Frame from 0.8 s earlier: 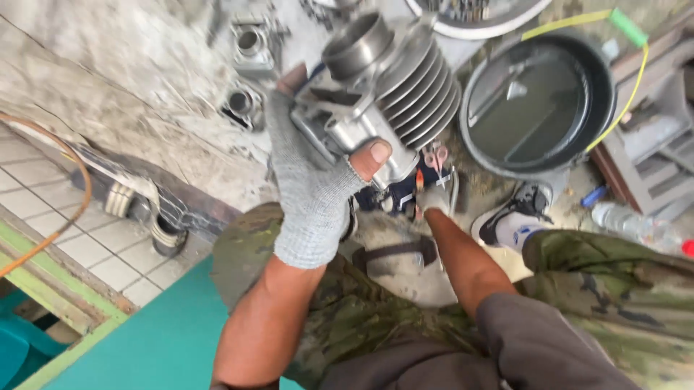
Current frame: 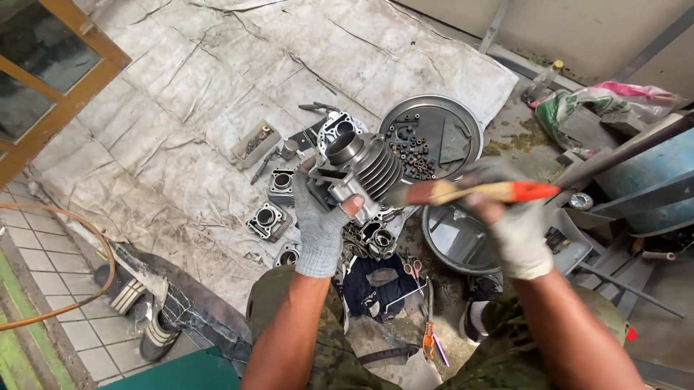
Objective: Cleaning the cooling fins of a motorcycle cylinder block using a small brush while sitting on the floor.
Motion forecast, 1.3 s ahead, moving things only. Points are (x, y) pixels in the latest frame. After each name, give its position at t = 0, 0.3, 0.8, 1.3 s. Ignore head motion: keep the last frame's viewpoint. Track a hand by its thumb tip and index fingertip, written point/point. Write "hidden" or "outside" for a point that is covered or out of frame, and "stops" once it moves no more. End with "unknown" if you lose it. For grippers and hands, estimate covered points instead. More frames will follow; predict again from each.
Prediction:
finned metal cylinder block: (360, 173) (378, 168) (434, 182) (432, 178)
small wooden brush with red-tipped handle: (475, 193) (518, 144) (467, 147) (462, 146)
left hand: (364, 196)/(313, 159) (376, 192)/(333, 153) (427, 221)/(369, 158) (427, 196)/(384, 157)
right hand: (466, 191)/(472, 175) (515, 147)/(512, 145) (477, 148)/(463, 139) (472, 148)/(466, 144)

